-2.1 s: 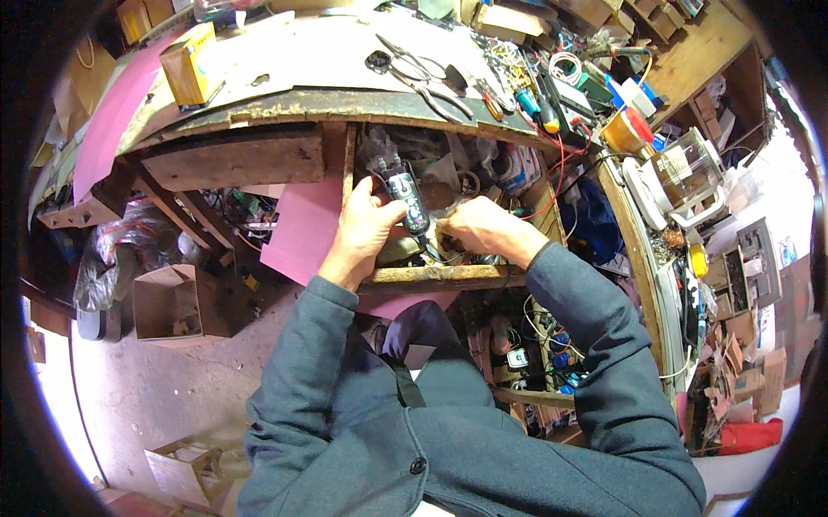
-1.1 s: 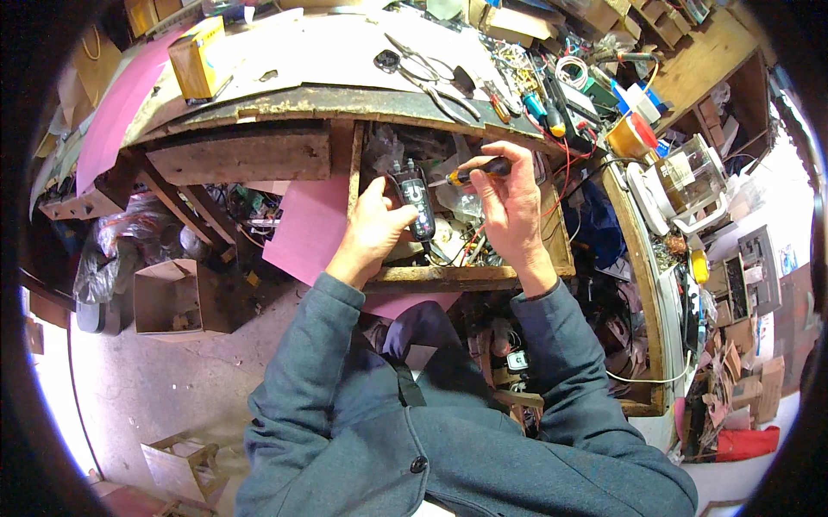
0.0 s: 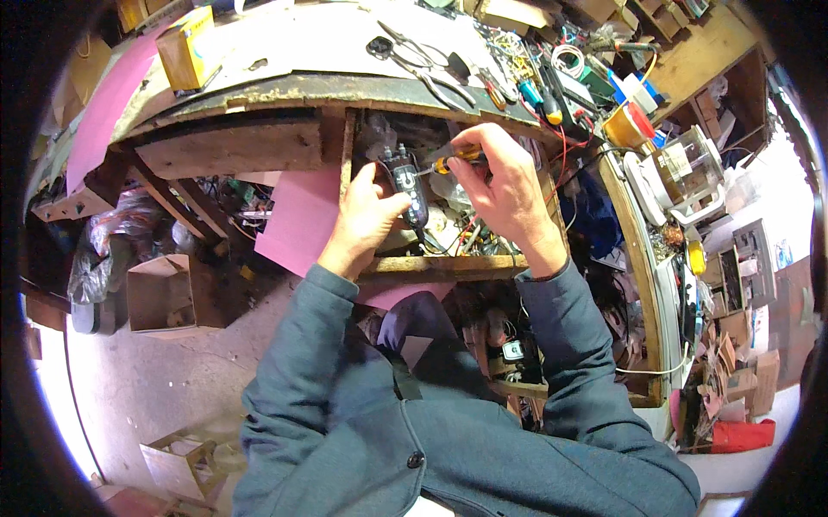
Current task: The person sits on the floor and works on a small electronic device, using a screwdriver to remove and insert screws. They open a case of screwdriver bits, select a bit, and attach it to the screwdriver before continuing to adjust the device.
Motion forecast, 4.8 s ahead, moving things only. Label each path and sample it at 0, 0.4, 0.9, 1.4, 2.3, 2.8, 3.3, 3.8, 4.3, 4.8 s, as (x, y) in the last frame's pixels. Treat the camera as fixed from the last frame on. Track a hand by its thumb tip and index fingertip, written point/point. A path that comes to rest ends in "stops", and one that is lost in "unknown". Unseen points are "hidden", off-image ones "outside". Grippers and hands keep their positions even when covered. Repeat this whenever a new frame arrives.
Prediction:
small black electronic device: (406, 187) (403, 187) (403, 190) (397, 196) (381, 194) (381, 190) (384, 189) (388, 188) stops
yellow and black screwdriver: (453, 160) (454, 167) (463, 192) (471, 201) stops
left hand: (406, 198)/(396, 169) (405, 194)/(398, 169) (407, 196)/(395, 168) (405, 200)/(392, 170) (388, 188)/(373, 170) (388, 190)/(376, 170) (392, 192)/(380, 168) (391, 194)/(382, 162) (392, 194)/(384, 166) (396, 198)/(390, 170)
right hand: (452, 163)/(461, 144) (452, 167)/(461, 159) (469, 198)/(472, 188) (543, 229)/(534, 226) (560, 242)/(555, 238) (558, 236)/(554, 234) (549, 234)/(542, 233) (539, 231)/(529, 230) stops

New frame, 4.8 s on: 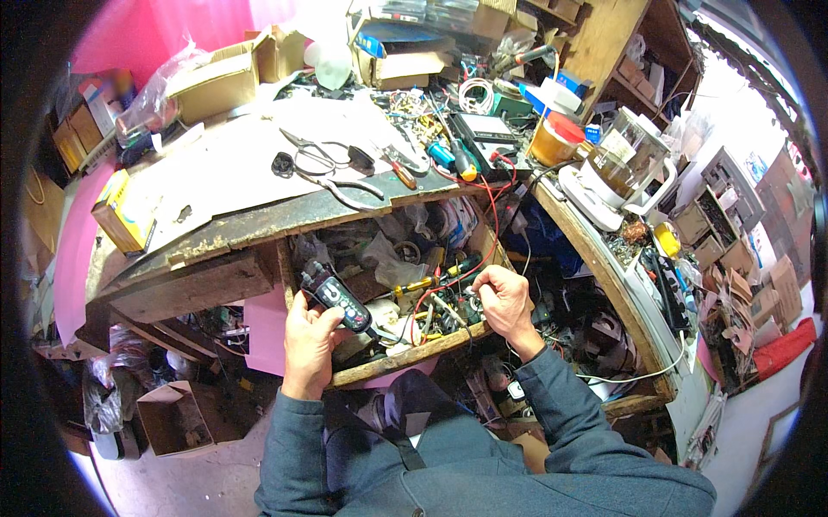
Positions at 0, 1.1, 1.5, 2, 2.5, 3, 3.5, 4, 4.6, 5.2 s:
small black electronic device: (338, 301) (334, 298) (351, 304) (358, 308) stops
screwdriver bit case with clear lid: hidden hidden hidden hidden hidden hidden hidden hidden (535, 400) (336, 377)
left hand: (340, 310)/(329, 282) (337, 302)/(325, 280) (354, 308)/(343, 291) (355, 311)/(334, 294) (342, 307)/(316, 288) (332, 300)/(308, 281) (301, 341)/(290, 319) (317, 351)/(310, 335) (311, 352)/(308, 339) (321, 397)/(316, 320)
right hand: (485, 284)/(478, 287) (489, 281)/(482, 284) (488, 280)/(480, 283) (482, 279)/(475, 281) (492, 376)/(491, 377) (539, 402)/(534, 401) (574, 366)/(575, 365) (575, 366)/(582, 364) (537, 416)/(538, 409) (394, 387)/(353, 376)

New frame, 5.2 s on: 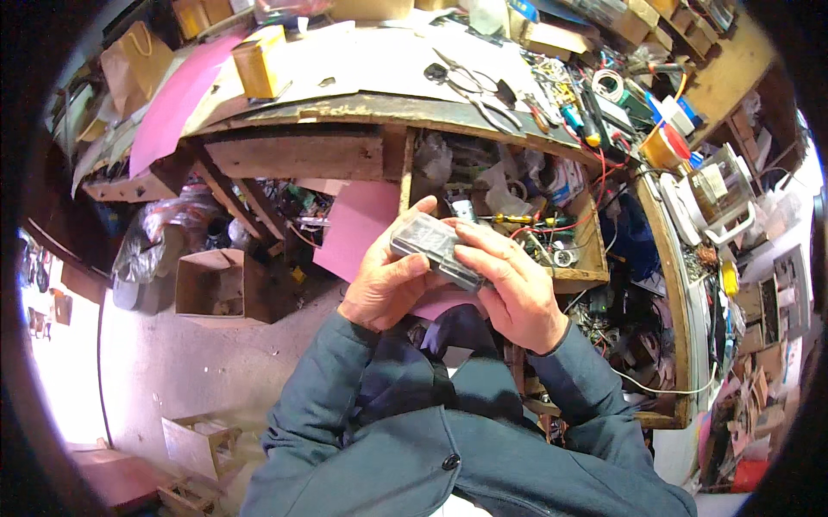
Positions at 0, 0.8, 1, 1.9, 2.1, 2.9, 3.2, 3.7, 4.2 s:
screwdriver bit case with clear lid: (437, 251) (433, 255) (422, 254) (419, 253) (418, 259) (423, 273) (429, 280) (430, 284) (434, 290)
left hand: (422, 259)/(431, 202) (441, 277)/(419, 225) (438, 270)/(414, 234) (441, 286)/(399, 225) (442, 295)/(399, 231) (420, 298)/(395, 234) (420, 300)/(403, 237) (424, 296)/(414, 245) (434, 305)/(429, 254)
right hand: (482, 283)/(461, 249) (459, 288)/(456, 258) (453, 287)/(451, 257) (448, 278)/(450, 259) (445, 286)/(447, 266) (454, 280)/(444, 247) (462, 223)/(463, 216) (431, 263)/(419, 252) (436, 270)/(435, 263)

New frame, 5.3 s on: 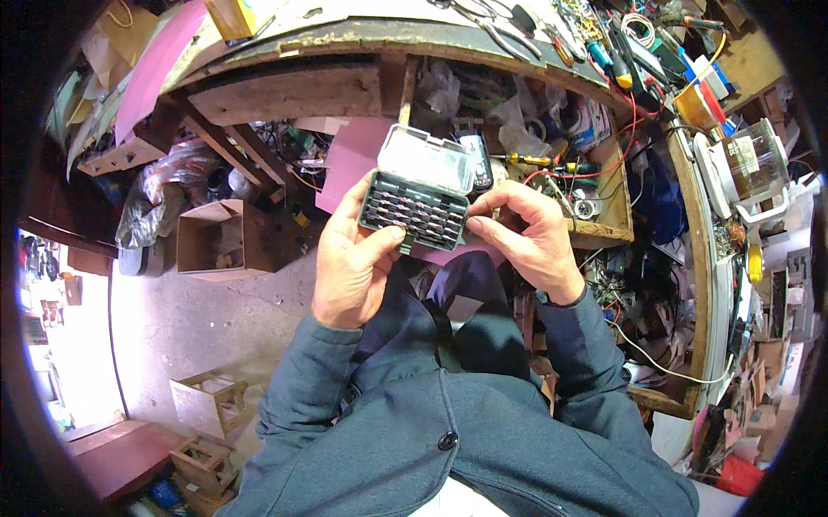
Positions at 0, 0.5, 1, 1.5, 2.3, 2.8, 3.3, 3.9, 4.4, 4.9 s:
slim dark bit driver handle: hidden hidden hidden hidden hidden hidden hidden hidden (508, 235) (532, 211)
small metal screwdriver bit: hidden hidden hidden hidden hidden hidden hidden (462, 205) (500, 189) (516, 151)
left hand: (403, 228)/(382, 170) (397, 225)/(388, 176) (392, 224)/(385, 178) (395, 222)/(385, 176) (401, 224)/(380, 173) (413, 224)/(384, 170) (418, 225)/(389, 168) (418, 225)/(396, 171) (417, 229)/(398, 178) (410, 231)/(391, 179)
right hand: (475, 226)/(474, 215) (470, 225)/(472, 215) (466, 226)/(470, 213) (463, 229)/(469, 218) (462, 232)/(469, 226) (448, 219)/(452, 209) (447, 220)/(453, 211) (462, 211)/(469, 201) (514, 181)/(522, 183) (537, 144)/(534, 144)

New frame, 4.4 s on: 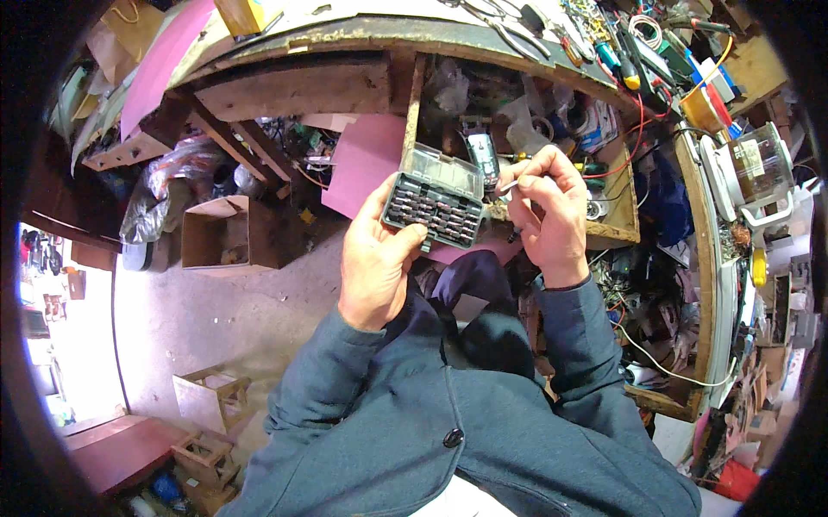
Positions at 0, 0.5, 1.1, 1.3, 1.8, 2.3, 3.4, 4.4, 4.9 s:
screwdriver bit case with clear lid: (435, 211) (427, 213) (427, 214) (427, 213) (428, 214) (428, 213) (423, 210) (419, 208) (414, 200)
slim dark bit driver handle: (515, 234) (539, 211) hidden hidden hidden hidden (502, 214) hidden hidden
small metal screwdriver bit: (507, 187) (523, 150) (496, 176) (498, 176) (497, 176) (496, 179) (439, 211) hidden hidden
right hand: (522, 180)/(530, 182) (545, 143)/(541, 144) (508, 179)/(510, 169) (513, 175)/(513, 174) (511, 176)/(513, 174) (504, 179)/(514, 176) (455, 216)/(455, 206) (444, 215)/(446, 201) (433, 208)/(444, 201)

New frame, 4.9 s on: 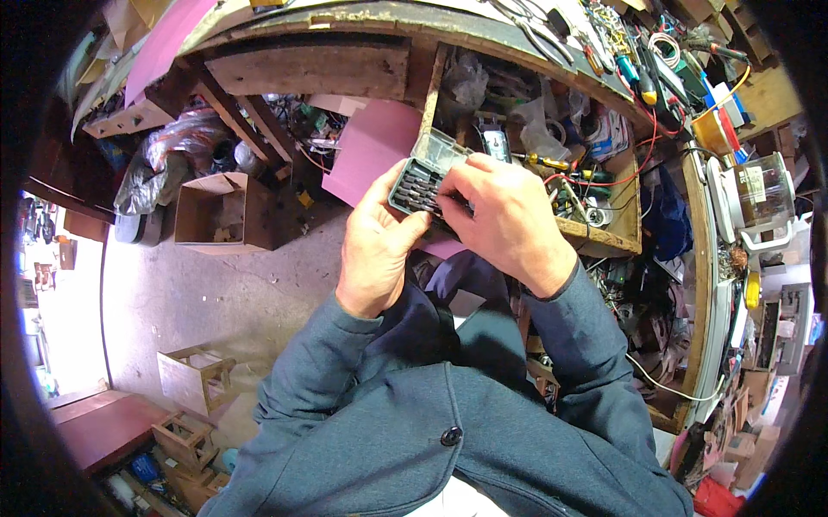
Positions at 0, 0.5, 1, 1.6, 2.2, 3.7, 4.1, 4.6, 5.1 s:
screwdriver bit case with clear lid: (426, 190) (434, 198) (437, 201) (438, 202) (438, 201) outside outside outside outside
small metal screwdriver bit: hidden hidden (491, 192) (510, 172) (509, 175) (489, 175) (503, 174) (511, 173) (522, 172)
left hand: (431, 212)/(413, 159) (427, 212)/(417, 163) (427, 212)/(418, 163) (422, 215)/(414, 166) (422, 214)/(413, 164) (382, 3)/outside outside outside (516, 183)/(523, 160)
right hand: (445, 200)/(457, 194) (469, 198)/(481, 186) (499, 194)/(502, 178) (523, 173)/(524, 168) (522, 178)/(522, 174) (507, 180)/(511, 175) (513, 180)/(515, 173) (520, 170)/(521, 164) (528, 179)/(530, 169)

